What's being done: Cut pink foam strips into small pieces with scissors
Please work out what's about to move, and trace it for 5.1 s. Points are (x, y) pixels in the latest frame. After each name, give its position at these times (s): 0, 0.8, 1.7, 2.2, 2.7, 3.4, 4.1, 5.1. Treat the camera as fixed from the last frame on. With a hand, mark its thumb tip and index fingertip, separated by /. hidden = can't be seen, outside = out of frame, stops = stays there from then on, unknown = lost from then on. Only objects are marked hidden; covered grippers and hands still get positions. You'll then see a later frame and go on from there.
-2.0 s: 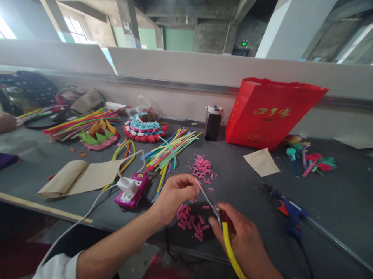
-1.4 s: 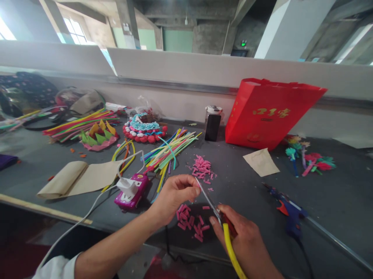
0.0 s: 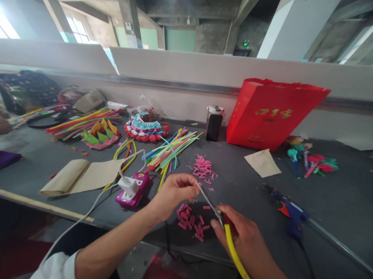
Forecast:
yellow-handled scissors: (223, 222) (222, 222) (231, 217) (222, 218) (222, 219) (222, 220) (224, 221) (239, 216)
small pink foam piece: (199, 186) (200, 186) (201, 190) (202, 195) (202, 195) (204, 196) (205, 194) (217, 218)
left hand: (202, 192)/(199, 192) (203, 192)/(199, 192) (206, 194)/(200, 192) (211, 200)/(204, 197) (213, 201)/(206, 198) (212, 201)/(207, 201) (210, 199)/(204, 198) (214, 218)/(215, 221)
right hand: (215, 221)/(215, 214) (216, 221)/(214, 221) (221, 214)/(222, 207) (216, 218)/(215, 208) (217, 218)/(216, 207) (217, 219)/(214, 209) (215, 218)/(215, 210) (225, 211)/(224, 204)

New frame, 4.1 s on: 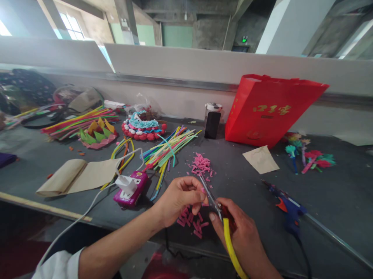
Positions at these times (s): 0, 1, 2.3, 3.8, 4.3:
yellow-handled scissors: (222, 218) (237, 213) (221, 215) stops
small pink foam piece: (203, 191) (216, 215) (206, 191) (208, 201) (208, 202)
left hand: (208, 197)/(202, 195) (213, 215)/(213, 218) (210, 194)/(207, 192) (211, 196)/(207, 197) (212, 197)/(207, 196)
right hand: (214, 215)/(213, 207) (223, 209)/(222, 201) (212, 216)/(217, 201) (213, 215)/(215, 203) (215, 215)/(214, 205)

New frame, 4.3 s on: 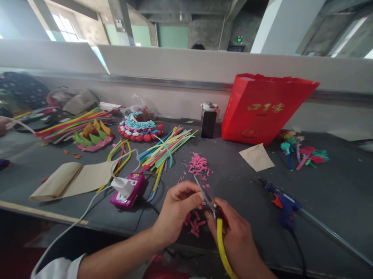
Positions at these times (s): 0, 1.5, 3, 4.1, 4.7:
yellow-handled scissors: (216, 216) (218, 216) (218, 217) (231, 210) (231, 210)
left hand: (207, 196)/(203, 195) (208, 197)/(204, 198) (208, 199)/(205, 198) (207, 216)/(209, 223) (210, 217)/(210, 222)
right hand: (211, 214)/(211, 203) (211, 214)/(210, 204) (212, 215)/(209, 205) (215, 209)/(217, 198) (218, 208)/(217, 197)

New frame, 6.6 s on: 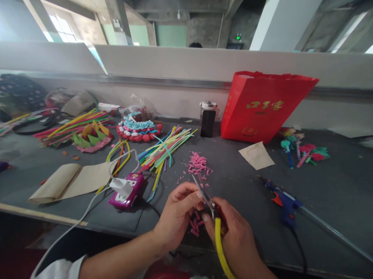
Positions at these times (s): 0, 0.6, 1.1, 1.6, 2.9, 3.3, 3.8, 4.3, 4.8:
yellow-handled scissors: (215, 217) (215, 219) (215, 219) (216, 220) (216, 221) (224, 211) (236, 212) (229, 217) (217, 212)
left hand: (203, 193)/(200, 196) (203, 195)/(200, 197) (203, 195)/(200, 197) (204, 197)/(201, 198) (205, 199)/(203, 200) (204, 191)/(201, 195) (197, 188)/(199, 187) (203, 203)/(204, 207) (201, 185)/(198, 188)
right hand: (208, 216)/(209, 204) (209, 216)/(208, 206) (207, 219)/(208, 206) (207, 219)/(207, 208) (207, 219)/(207, 213) (212, 209)/(214, 205) (222, 209)/(223, 203) (220, 219)/(218, 206) (212, 212)/(213, 196)

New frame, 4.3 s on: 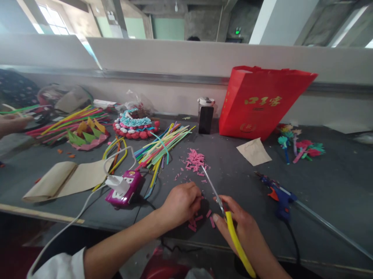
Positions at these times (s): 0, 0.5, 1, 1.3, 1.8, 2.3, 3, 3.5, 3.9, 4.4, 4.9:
yellow-handled scissors: (225, 212) (214, 208) (211, 210) (210, 210) (211, 212) (210, 212) (215, 211) (211, 214) (211, 214) (212, 213) (231, 202)
small pink foam piece: hidden (197, 183) (197, 182) (197, 183) (197, 183) (197, 186) (196, 182) (197, 190) (197, 192) (198, 190) (209, 204)
left hand: (200, 200)/(201, 203) (197, 181)/(194, 185) (199, 184)/(196, 187) (199, 185)/(196, 188) (199, 185)/(195, 187) (197, 186)/(195, 187) (197, 184)/(195, 190) (197, 187)/(195, 193) (199, 189)/(197, 192) (199, 189)/(197, 191) (203, 202)/(205, 209)
right hand: (217, 215)/(215, 202) (209, 208)/(210, 192) (209, 211)/(205, 197) (206, 211)/(204, 202) (205, 211)/(204, 203) (203, 213)/(202, 210) (204, 211)/(205, 201) (204, 214)/(205, 200) (204, 214)/(204, 201) (202, 213)/(202, 210) (211, 202)/(216, 192)

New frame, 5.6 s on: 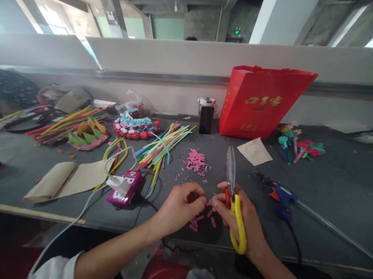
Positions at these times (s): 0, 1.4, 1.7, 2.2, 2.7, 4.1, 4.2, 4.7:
yellow-handled scissors: (234, 198) (212, 213) (212, 214) (212, 214) (211, 214) (212, 214) (212, 214) (230, 209)
small pink foam piece: (209, 203) (199, 184) (199, 185) (199, 187) (198, 183) (198, 186) (199, 186) (202, 187)
left hand: (205, 199)/(207, 205) (200, 189)/(198, 192) (202, 188)/(198, 192) (201, 188)/(198, 192) (201, 188)/(198, 191) (199, 187)/(196, 190) (199, 186)/(196, 189) (205, 191)/(200, 193)
right hand: (214, 200)/(220, 189) (205, 215)/(206, 200) (203, 215)/(203, 202) (202, 217)/(203, 206) (203, 215)/(205, 201) (203, 217)/(203, 208) (202, 217)/(203, 210) (212, 206)/(215, 197)

